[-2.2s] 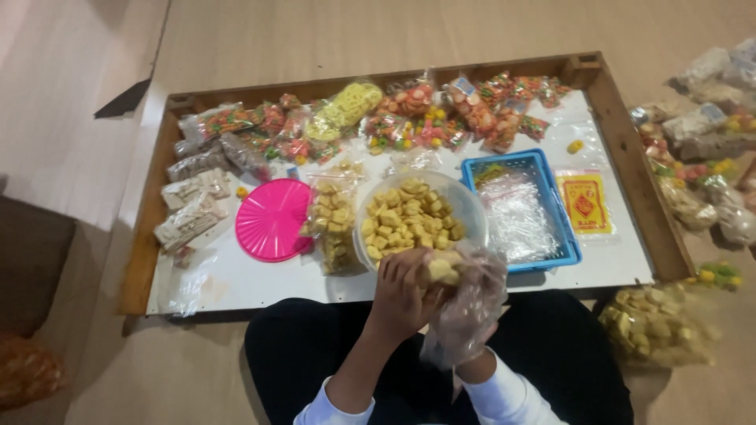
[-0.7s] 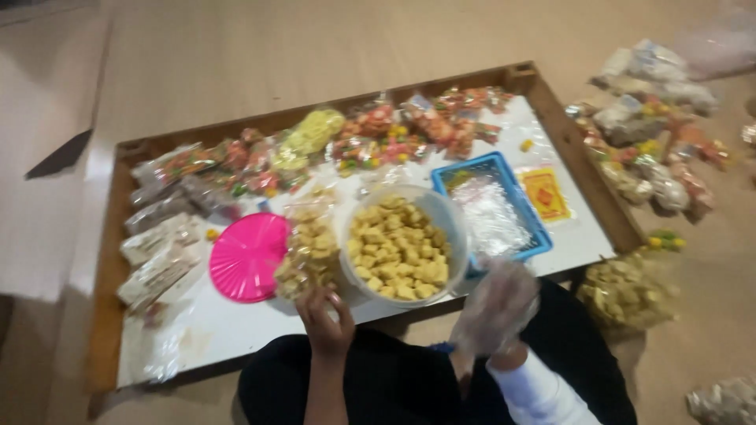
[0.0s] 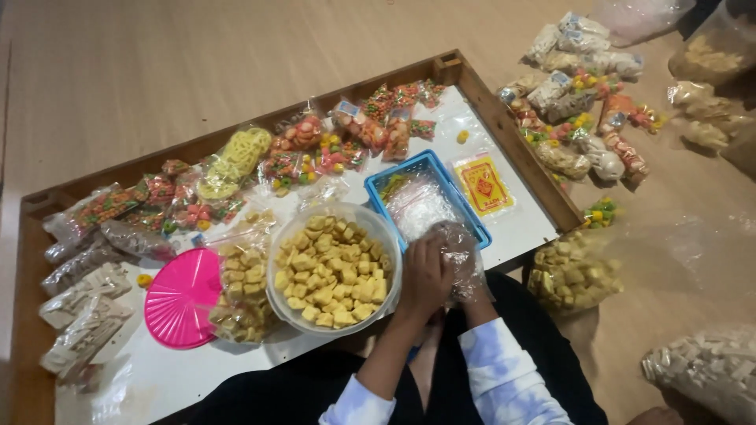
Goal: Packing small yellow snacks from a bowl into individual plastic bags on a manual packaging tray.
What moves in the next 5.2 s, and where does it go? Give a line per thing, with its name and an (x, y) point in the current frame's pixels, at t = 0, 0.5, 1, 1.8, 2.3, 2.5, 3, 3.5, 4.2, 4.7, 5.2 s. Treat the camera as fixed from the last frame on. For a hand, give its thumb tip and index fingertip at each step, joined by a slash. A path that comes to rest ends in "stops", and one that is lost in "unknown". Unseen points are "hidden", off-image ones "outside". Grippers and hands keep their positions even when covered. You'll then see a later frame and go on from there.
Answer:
clear zip bag: hidden (427, 224) (437, 227) (441, 229) (437, 240) (430, 249) (336, 269) (327, 282) (324, 271) stops
left hand: (445, 256)/(445, 242) (430, 235)/(411, 212) (438, 226)/(430, 216) (424, 234)/(426, 219) (428, 252)/(431, 248) (430, 265)/(420, 252) (316, 294)/(311, 288) (302, 305)/(297, 292) (305, 295)/(292, 269) (281, 293)/(287, 285) (266, 298)/(251, 293)
right hand: (428, 232)/(439, 222) (439, 221)/(440, 224) (448, 218)/(444, 217) (464, 214)/(457, 219) (454, 222)/(450, 226) (437, 233)/(435, 234) (413, 259)/(406, 259) (341, 295)/(334, 293) (357, 265)/(351, 252) (366, 262)/(359, 246) (370, 276)/(363, 246)

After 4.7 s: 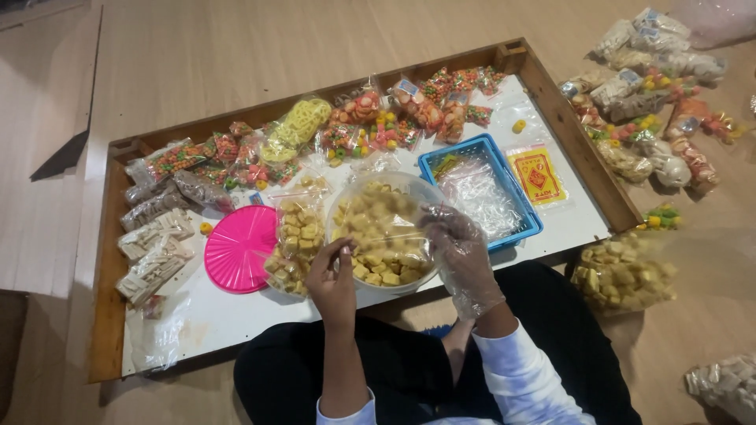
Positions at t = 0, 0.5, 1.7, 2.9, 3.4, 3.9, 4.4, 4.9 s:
clear zip bag: (386, 230) (381, 233) (392, 239) (393, 233) (409, 246) (340, 236) (343, 233) (349, 228)
left hand: (343, 246)/(350, 240) (327, 250)/(315, 243) (358, 248)/(356, 237) (388, 266)/(330, 221) (431, 280)/(422, 222) (347, 248)/(323, 208) (357, 238)/(331, 205) (370, 236)/(346, 210)
right hand: (429, 225)/(422, 210) (430, 239)/(427, 210) (429, 251)/(420, 227) (440, 238)/(427, 214) (432, 247)/(412, 232) (375, 223)/(366, 196) (387, 250)/(392, 239) (379, 240)/(397, 236)

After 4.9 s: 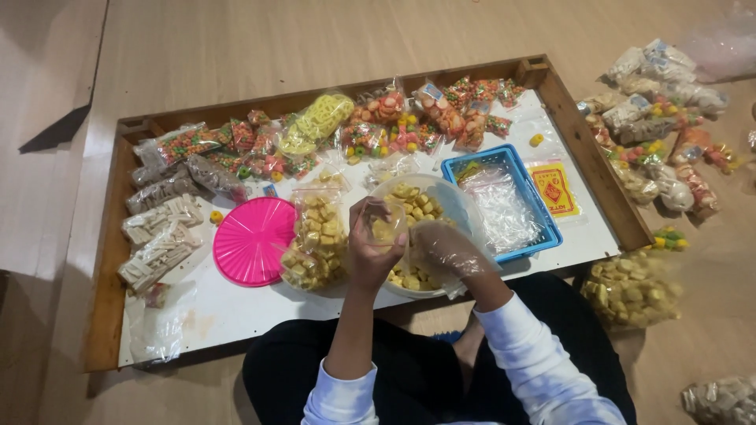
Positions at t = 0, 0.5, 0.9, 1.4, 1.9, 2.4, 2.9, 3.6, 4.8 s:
clear zip bag: (386, 227) (406, 227) (415, 235) (417, 233) (418, 232) (408, 230) (375, 237) (384, 231) (374, 230)
handful of yellow snacks: hidden (452, 211) (451, 198) (429, 213) hidden hidden hidden hidden hidden
left hand: (408, 236)/(383, 208) (429, 238)/(403, 200) (437, 252)/(417, 204) (438, 249)/(418, 201) (440, 250)/(417, 202) (433, 245)/(411, 205) (374, 224)/(353, 200) (396, 224)/(373, 201) (389, 220)/(367, 200)
right hand: (405, 240)/(421, 238) (442, 182)/(441, 176) (445, 193)/(446, 184) (440, 203)/(434, 201) (457, 188)/(442, 197) (451, 190)/(444, 195) (406, 239)/(420, 227) (395, 237)/(393, 201) (403, 229)/(399, 212)

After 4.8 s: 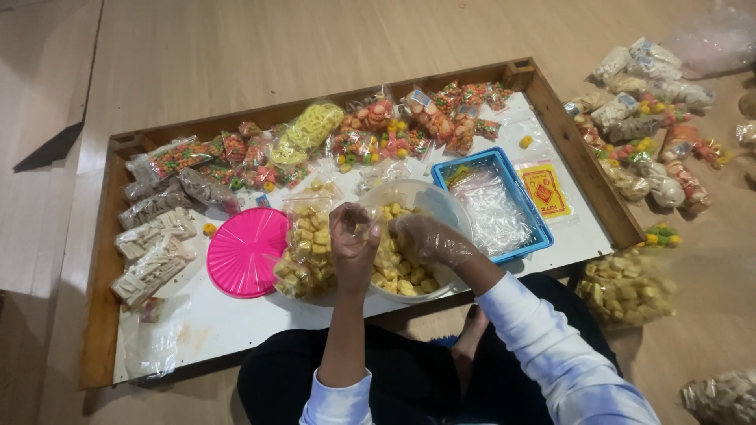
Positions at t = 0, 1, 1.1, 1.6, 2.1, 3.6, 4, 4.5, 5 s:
clear zip bag: (366, 236) (402, 236) (401, 235) (402, 232) (382, 243) (397, 228) (393, 231) (374, 234) (375, 232)
left hand: (381, 226)/(358, 207) (423, 249)/(401, 209) (424, 250)/(401, 208) (421, 242)/(400, 209) (399, 242)/(375, 211) (419, 239)/(397, 208) (417, 239)/(394, 211) (391, 244)/(372, 213) (393, 232)/(370, 208)
right hand: (397, 235)/(393, 217) (404, 194)/(401, 182) (399, 200)/(397, 185) (436, 201)/(417, 200) (405, 237)/(406, 227) (440, 161)/(427, 172) (406, 208)/(389, 193) (424, 229)/(425, 216) (402, 266)/(415, 254)

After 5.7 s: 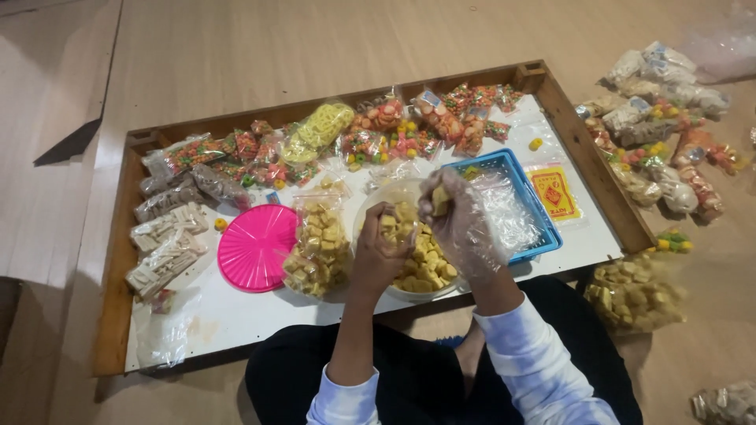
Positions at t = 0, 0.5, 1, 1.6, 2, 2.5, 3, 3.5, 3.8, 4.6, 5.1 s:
clear zip bag: (396, 231) (396, 226) (381, 233) (394, 230) (393, 229) (395, 227) (367, 232) (379, 232) (380, 230) (398, 229) (401, 228)
handful of yellow snacks: (439, 198) (398, 207) hidden hidden hidden hidden hidden hidden hidden hidden hidden
left hand: (415, 235)/(394, 206) (415, 243)/(392, 205) (410, 238)/(385, 207) (414, 234)/(388, 204) (414, 236)/(392, 205) (416, 237)/(392, 203) (392, 226)/(356, 207) (399, 231)/(366, 205) (400, 231)/(368, 205) (421, 250)/(394, 207) (424, 246)/(392, 206)
right hand: (444, 175)/(436, 183) (405, 199)/(399, 197) (428, 224)/(434, 212) (411, 254)/(421, 251) (443, 204)/(438, 203) (441, 201)/(434, 178) (406, 256)/(413, 236) (410, 267)/(412, 259) (408, 235)/(410, 232) (416, 225)/(406, 216) (429, 226)/(425, 229)

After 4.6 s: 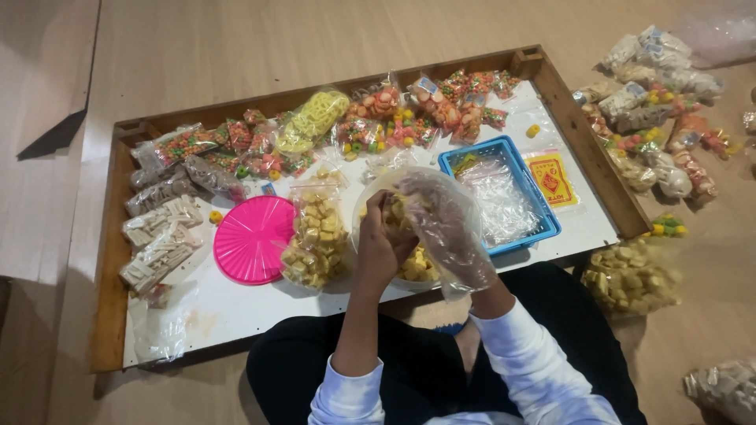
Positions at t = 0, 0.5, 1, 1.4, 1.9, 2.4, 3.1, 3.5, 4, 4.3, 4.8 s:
clear zip bag: (398, 218) (401, 217) (396, 218) (397, 218) (396, 218) (406, 216) (410, 219) (412, 220) (420, 220) stops
left hand: (422, 239)/(393, 195) (425, 235)/(391, 195) (424, 235)/(390, 192) (422, 230)/(389, 194) (421, 228)/(389, 193) (429, 238)/(400, 194) (428, 236)/(403, 196) (420, 242)/(399, 194) (443, 247)/(409, 201) (441, 244)/(408, 202) (436, 237)/(408, 197)
right hand: (415, 214)/(405, 205) (428, 215)/(424, 218) (413, 259)/(416, 250) (410, 260)/(415, 250) (411, 252)/(410, 247) (443, 174)/(435, 169) (441, 195)/(437, 181) (421, 252)/(418, 221) (453, 220)/(445, 211) (446, 214)/(437, 208) (446, 216)/(451, 222)

